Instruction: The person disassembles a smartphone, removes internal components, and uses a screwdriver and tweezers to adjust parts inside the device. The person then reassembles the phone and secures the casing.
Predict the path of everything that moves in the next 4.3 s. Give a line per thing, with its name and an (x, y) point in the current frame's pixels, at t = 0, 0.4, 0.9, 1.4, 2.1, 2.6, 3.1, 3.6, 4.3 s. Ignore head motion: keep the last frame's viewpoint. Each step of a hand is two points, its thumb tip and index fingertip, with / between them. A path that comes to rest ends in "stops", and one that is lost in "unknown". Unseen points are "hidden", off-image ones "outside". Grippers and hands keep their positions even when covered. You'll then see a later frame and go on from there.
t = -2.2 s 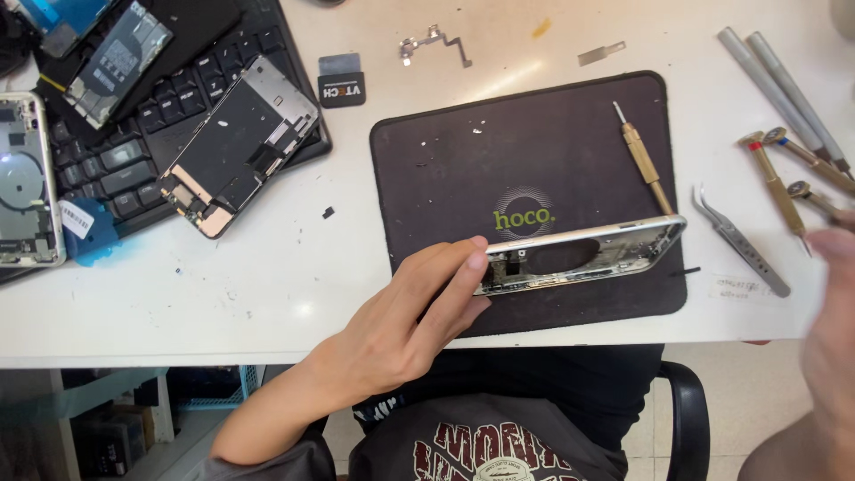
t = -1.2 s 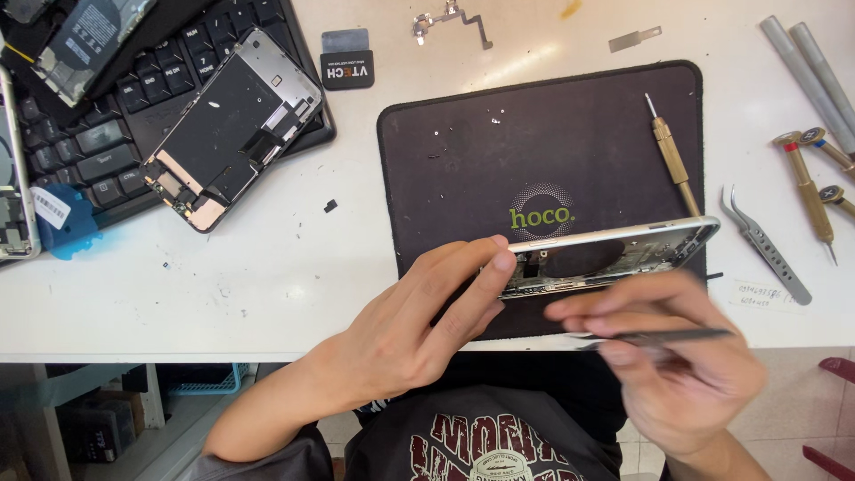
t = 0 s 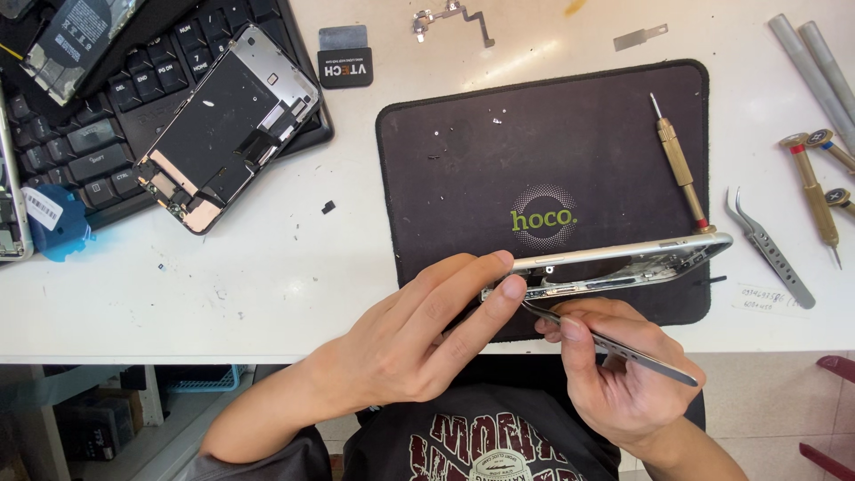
silver phone housing: (608, 266) (611, 274) (614, 277) (615, 280) (616, 283) stops
curved metal tweezers: (608, 345) (607, 354) (608, 356) (604, 360) (602, 364) (605, 360) (608, 363) stops
left hand: (477, 305)/(515, 271) (483, 309)/(522, 286) (482, 308)/(523, 291) (490, 313)/(525, 295) (488, 317)/(525, 299) (496, 317)/(526, 297) (492, 317)/(524, 300) (494, 323)/(527, 304) (498, 322)/(531, 304)

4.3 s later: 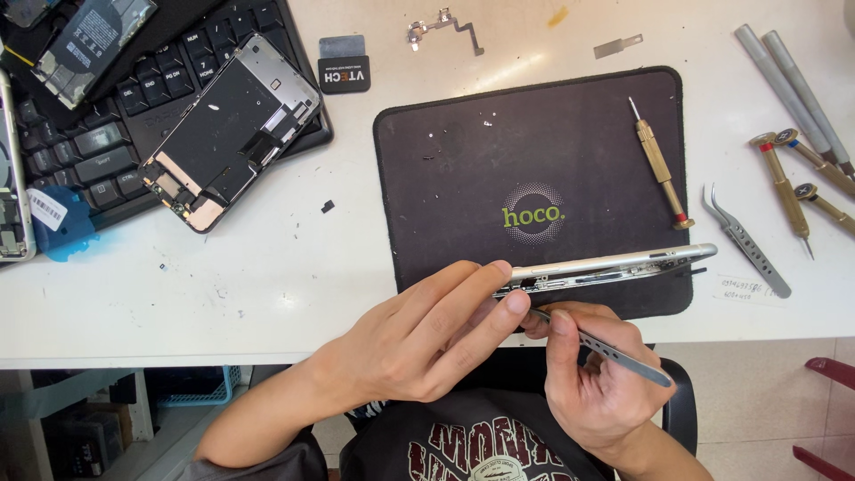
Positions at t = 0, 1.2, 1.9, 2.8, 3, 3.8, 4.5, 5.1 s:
curved metal tweezers: (598, 346) (601, 355) (586, 357) (588, 357) (588, 357) (591, 356) (605, 342) (618, 347)
right hand: (558, 309)/(567, 308) (559, 321)/(573, 316) (544, 319)/(559, 316) (547, 317)/(561, 314) (546, 318)/(563, 314) (550, 316)/(568, 314) (567, 317)/(572, 312) (581, 321)/(584, 313)

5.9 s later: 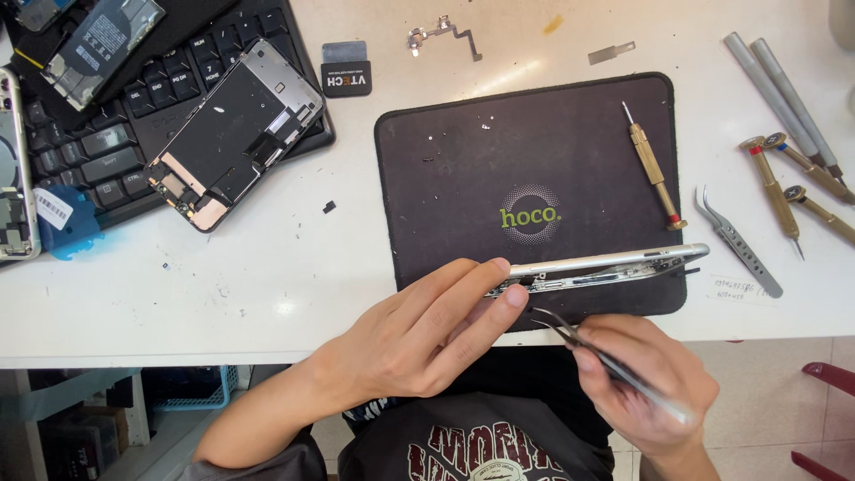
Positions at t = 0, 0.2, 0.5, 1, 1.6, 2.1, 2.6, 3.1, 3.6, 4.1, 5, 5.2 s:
silver phone housing: (594, 269) (592, 267) (595, 268) (600, 275) (601, 276) (593, 271) (586, 264) (578, 251) (580, 253) (578, 252) (540, 269) (538, 272)
curved metal tweezers: (612, 363) (663, 370) (777, 389) (838, 247) (809, 212) (753, 221) stops
brass screwdriver with red band: (648, 159) (648, 159) (648, 159) (648, 159) (648, 159) (654, 164) (733, 294) (564, 291) (564, 289) (560, 285) (538, 274) (535, 271)
left hand: (493, 306)/(518, 279) (490, 302)/(513, 278) (486, 298)/(517, 279) (482, 303)/(518, 282) (484, 304)/(521, 284) (481, 296)/(512, 275) (479, 298)/(510, 266) (487, 302)/(506, 259) (486, 301)/(506, 261) (480, 300)/(502, 264) (483, 307)/(490, 277) (481, 304)/(489, 277)
right hand: (581, 341)/(597, 328) (617, 335)/(618, 324) (728, 330)/(733, 319) (793, 282)/(802, 240) (790, 232)/(771, 203) (671, 173)/(660, 150) (660, 312)/(730, 199) (546, 302)/(568, 249) (545, 299)/(569, 250) (537, 297)/(551, 240) (522, 279)/(513, 234) (516, 278)/(511, 230)

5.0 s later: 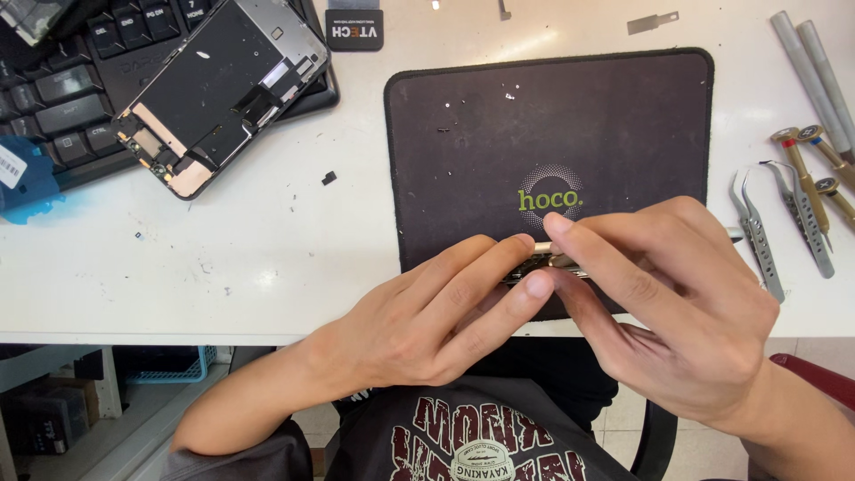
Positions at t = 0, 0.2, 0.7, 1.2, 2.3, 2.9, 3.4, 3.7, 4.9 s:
silver phone housing: (588, 258) (584, 261) (584, 261) (595, 257) (596, 250) (604, 253) (608, 252) (544, 256) (538, 245)
brass screwdriver with red band: (568, 261) (566, 258) (564, 248) (566, 233) (565, 217) (561, 234) (578, 232) hidden hidden
left hand: (508, 295)/(537, 265) (506, 291)/(534, 264) (502, 286)/(534, 276) (500, 291)/(529, 260) (507, 284)/(511, 230) (499, 282)/(508, 228) (496, 286)/(519, 244) (501, 292)/(512, 268) (505, 288)/(524, 261)
right hand: (553, 266)/(558, 215) (547, 264)/(557, 209) (549, 257)/(551, 200) (547, 241)/(557, 178) (548, 239)/(551, 158) (552, 264)/(523, 186) (550, 264)/(539, 186) (554, 301)/(589, 279) (577, 304)/(574, 270)

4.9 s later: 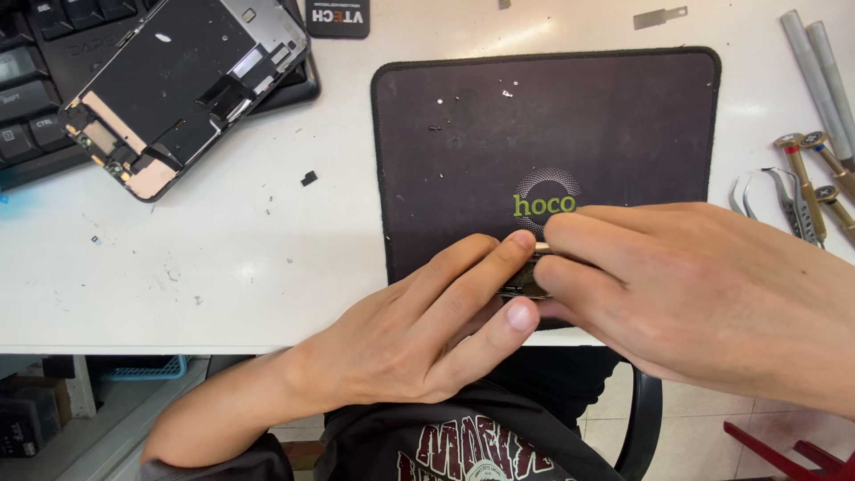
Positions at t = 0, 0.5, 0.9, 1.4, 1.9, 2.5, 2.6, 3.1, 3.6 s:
silver phone housing: (537, 263) (630, 255) (635, 245) (628, 244) (632, 264) (643, 257) (638, 258) (632, 257) (624, 246)
brass screwdriver with red band: hidden (723, 383) (752, 325) (769, 337) (797, 332) (800, 287) (815, 284) (744, 243) (726, 253)
left hand: (499, 304)/(524, 286) (507, 308)/(547, 292) (513, 309)/(555, 295) (508, 304)/(553, 302) (498, 336)/(547, 309) (504, 315)/(555, 294) (511, 304)/(558, 292) (506, 318)/(545, 306) (507, 323)/(544, 309)
right hand: (573, 318)/(570, 282) (718, 385)/(725, 375) (741, 353)/(756, 350) (731, 350)/(745, 340) (741, 325)/(774, 327) (741, 306)/(747, 290) (756, 294)/(767, 284) (753, 252)/(760, 234) (743, 241)/(744, 233)

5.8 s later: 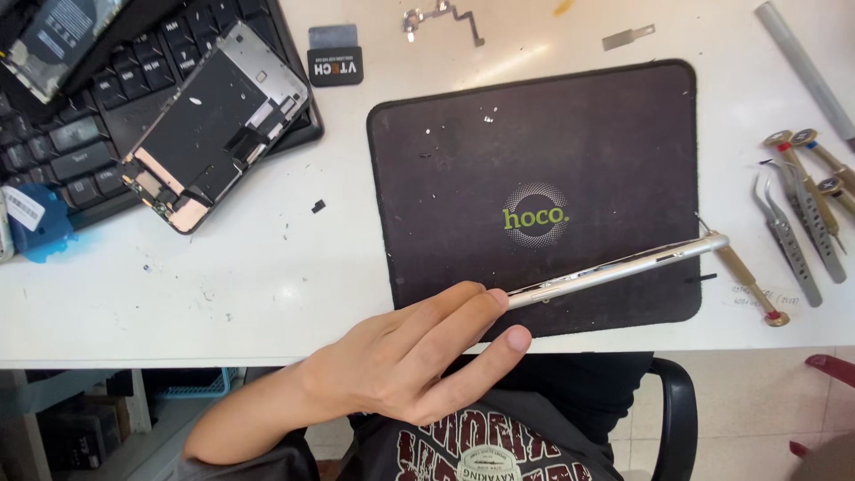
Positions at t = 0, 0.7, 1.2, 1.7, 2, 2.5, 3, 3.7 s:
right hand: (818, 309)/(837, 296) (580, 307)/(689, 255) (580, 302)/(665, 264) (581, 301)/(662, 268) (581, 299)/(662, 265) (580, 301)/(660, 275) (582, 300)/(669, 274) (582, 297)/(662, 269)

